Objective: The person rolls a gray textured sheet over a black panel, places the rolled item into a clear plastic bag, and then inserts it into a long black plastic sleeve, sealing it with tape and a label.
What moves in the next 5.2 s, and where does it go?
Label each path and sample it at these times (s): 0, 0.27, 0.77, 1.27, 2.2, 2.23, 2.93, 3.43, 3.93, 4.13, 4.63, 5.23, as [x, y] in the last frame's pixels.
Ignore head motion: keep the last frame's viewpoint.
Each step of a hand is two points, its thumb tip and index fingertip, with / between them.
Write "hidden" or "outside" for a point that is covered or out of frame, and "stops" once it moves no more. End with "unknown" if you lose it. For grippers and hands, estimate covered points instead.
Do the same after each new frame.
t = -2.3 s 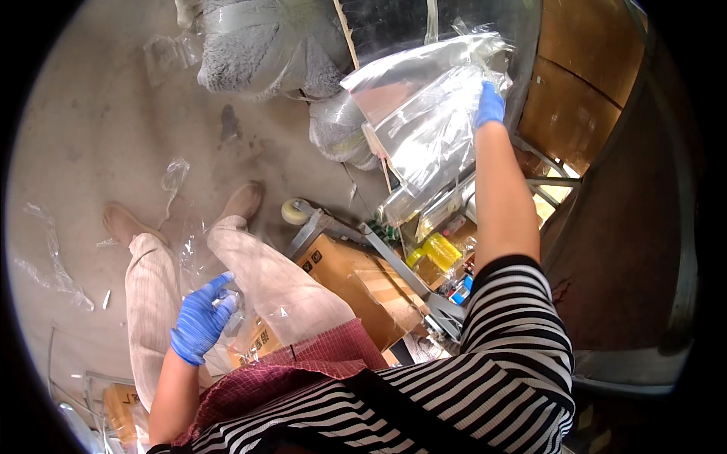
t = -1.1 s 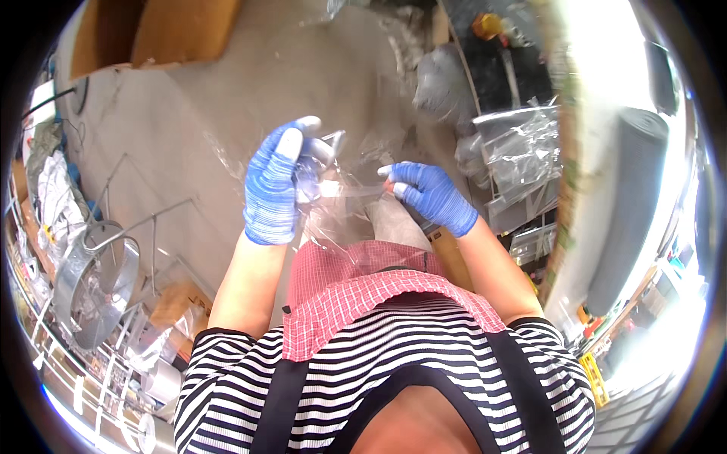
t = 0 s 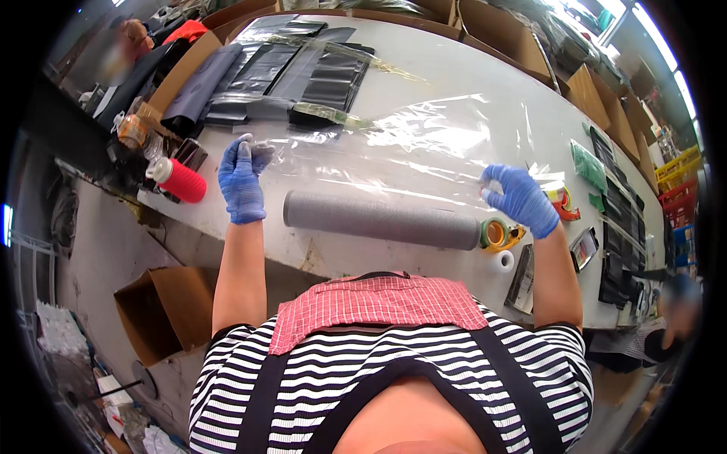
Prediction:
clear plastic bag: [386, 153] [376, 148] [369, 96] [395, 142] [412, 110] [413, 108] [468, 154] [418, 167] [402, 174] [402, 168] [397, 171] [406, 166]
left hand: [246, 146]/[249, 137] [245, 127]/[250, 128] [286, 104]/[291, 107] [320, 136]/[323, 139] [297, 120]/[306, 121] [291, 112]/[301, 113] [439, 179]/[446, 181] [408, 191]/[414, 162] [367, 182]/[358, 152] [366, 187]/[359, 155] stops
right hand: [488, 192]/[488, 184] [492, 223]/[482, 218] [457, 143]/[454, 147] [406, 149]/[402, 140] [424, 96]/[422, 96] [424, 113]/[422, 114] [391, 209]/[387, 212] [384, 207]/[382, 212] [435, 183]/[442, 175] [422, 158]/[422, 148] [430, 146]/[431, 134] [480, 172]/[492, 184]

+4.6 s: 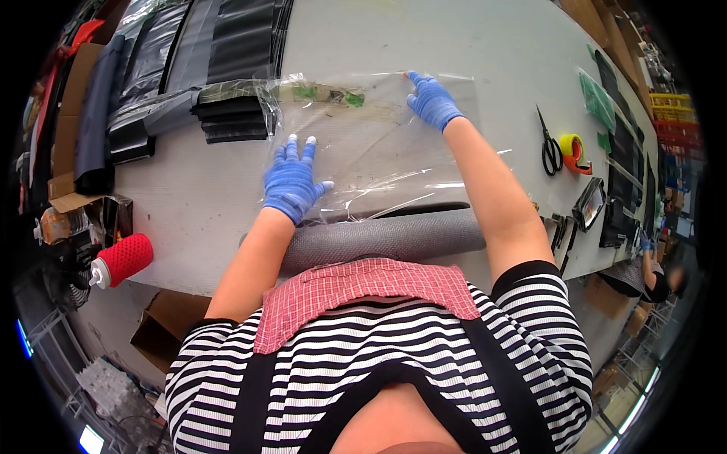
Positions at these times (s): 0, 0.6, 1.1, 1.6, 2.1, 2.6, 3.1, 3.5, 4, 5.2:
clear plastic bag: [373, 145] [384, 139] [376, 134] [364, 101] [399, 86] [406, 70] [375, 33] [347, 21] [329, 34] [339, 43]
left hand: [328, 185]/[310, 139] [328, 182]/[310, 134] [331, 181]/[312, 136] [271, 139]/[232, 118] [328, 104]/[323, 100] [350, 113]/[341, 95] [241, 42]/[235, 32] [213, 64]/[205, 42] [169, 87]/[164, 69] [162, 130]/[166, 112]
right hand: [413, 95]/[411, 75] [488, 138]/[501, 145] [484, 102]/[483, 109] [497, 147]/[496, 145] [478, 161]/[476, 160] [513, 154]/[510, 149] [506, 163]/[504, 157] [511, 163]/[509, 158] [514, 160]/[510, 154] [526, 155]/[523, 150]

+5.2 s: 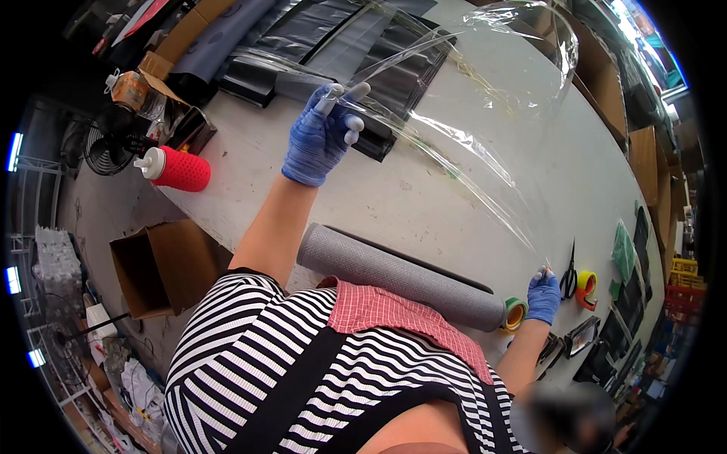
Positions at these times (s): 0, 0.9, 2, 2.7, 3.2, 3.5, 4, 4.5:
clear plastic bag: [471, 125] [457, 149] [439, 222] [409, 207] [417, 215] [417, 216] [424, 220] [423, 224]
left hand: [328, 98]/[342, 88] [334, 143]/[338, 116] [276, 206]/[276, 206] [279, 206]/[281, 204] [292, 196]/[296, 196] [287, 194]/[289, 193] [284, 212]/[283, 208] [278, 213]/[277, 209]
right hand: [550, 272]/[549, 268] [555, 277]/[554, 273] [515, 289]/[513, 287] [504, 302]/[506, 302] [504, 309]/[505, 311] [504, 309]/[504, 310] [498, 310]/[503, 313] [495, 314]/[497, 318]

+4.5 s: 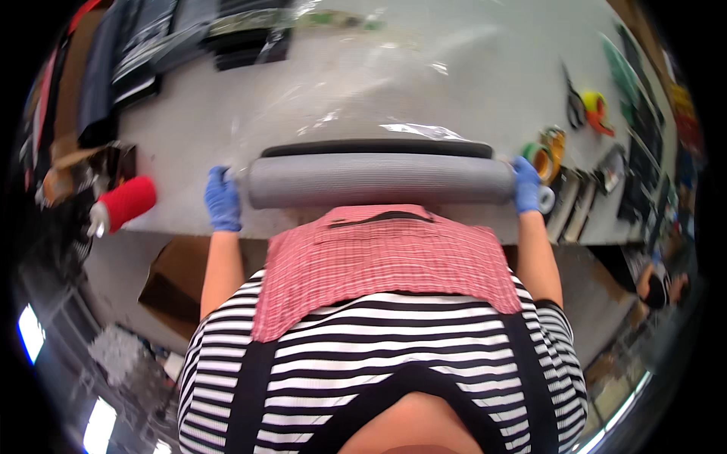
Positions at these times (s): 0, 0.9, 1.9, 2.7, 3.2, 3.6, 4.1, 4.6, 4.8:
clear plastic bag: [375, 96] [394, 95] [384, 78] [405, 100] [374, 85] [374, 77] [377, 81] [379, 129] [377, 140]
rolled gray textured sheet: [381, 177] [385, 178] [375, 139] [389, 169] [383, 166] [379, 146] [382, 112] [386, 158] [384, 168]
left hand: [228, 173]/[225, 169] [244, 195]/[242, 184] [342, 160]/[348, 108] [345, 131]/[332, 104] [254, 76]/[253, 82] [257, 94]/[261, 81] [351, 139]/[357, 83] [358, 172]/[362, 124] [268, 115]/[242, 100]
right hand: [509, 163]/[513, 167] [514, 186]/[512, 184] [434, 163]/[443, 119] [416, 195]/[406, 151] [415, 191]/[406, 144] [422, 171]/[405, 118] [414, 147]/[401, 85] [413, 173]/[401, 124] [411, 192]/[402, 140]

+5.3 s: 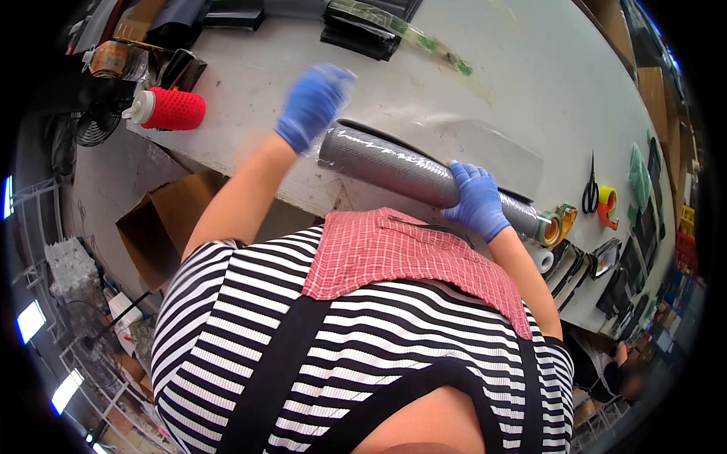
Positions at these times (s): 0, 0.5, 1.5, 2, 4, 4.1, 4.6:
clear plastic bag: [432, 165] [443, 153] [422, 177] [417, 176] [420, 181] [422, 181] [426, 181]
rolled gray textured sheet: [429, 182] [437, 167] [420, 183] [419, 181] [419, 183] [421, 182] [425, 183]
left hand: [345, 103]/[343, 85] [377, 172]/[402, 128] [403, 195]/[426, 155] [403, 197]/[425, 156] [407, 200]/[426, 161] [405, 200]/[426, 161] [404, 195]/[429, 157]
right hand: [444, 209]/[451, 162] [473, 207]/[485, 161] [463, 205]/[467, 170] [465, 161]/[461, 151] [557, 271]/[552, 264] [537, 281]/[532, 274] [526, 194]/[530, 181]

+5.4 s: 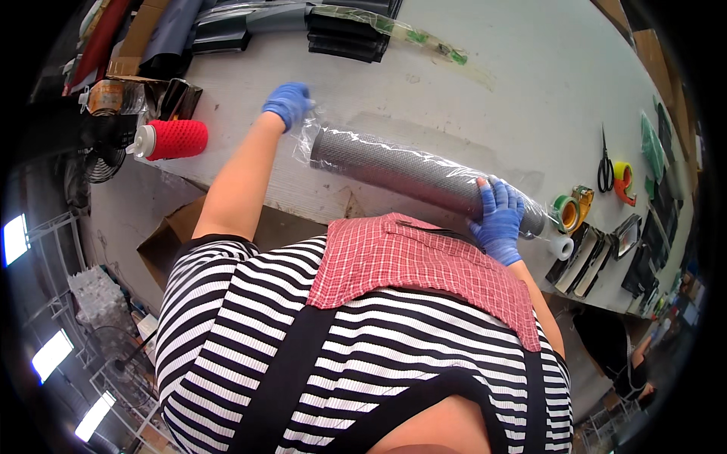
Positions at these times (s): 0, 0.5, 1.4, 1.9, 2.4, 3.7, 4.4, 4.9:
clear plastic bag: [420, 173] [449, 153] [476, 133] [479, 118] [411, 174] [531, 147] [530, 147] [521, 143]
rolled gray textured sheet: [420, 176] [448, 155] [474, 134] [479, 118] [411, 174] [531, 147] [530, 147] [521, 143]
long black plastic sleeve: hidden hidden hidden hidden hidden [242, 33] [244, 28] outside
left hand: [314, 102]/[305, 101] [376, 147]/[406, 97] [430, 134]/[463, 98] [428, 115]/[457, 85] [400, 182]/[438, 165] [237, 40]/[239, 34] [232, 25]/[233, 23] [142, 2]/outside
right hand: [473, 221]/[481, 180] [479, 189]/[490, 145] [587, 234]/[586, 232] [447, 342]/[447, 340] [438, 221]/[461, 186] [512, 197]/[543, 184] [511, 196]/[542, 183] [500, 187]/[546, 172]

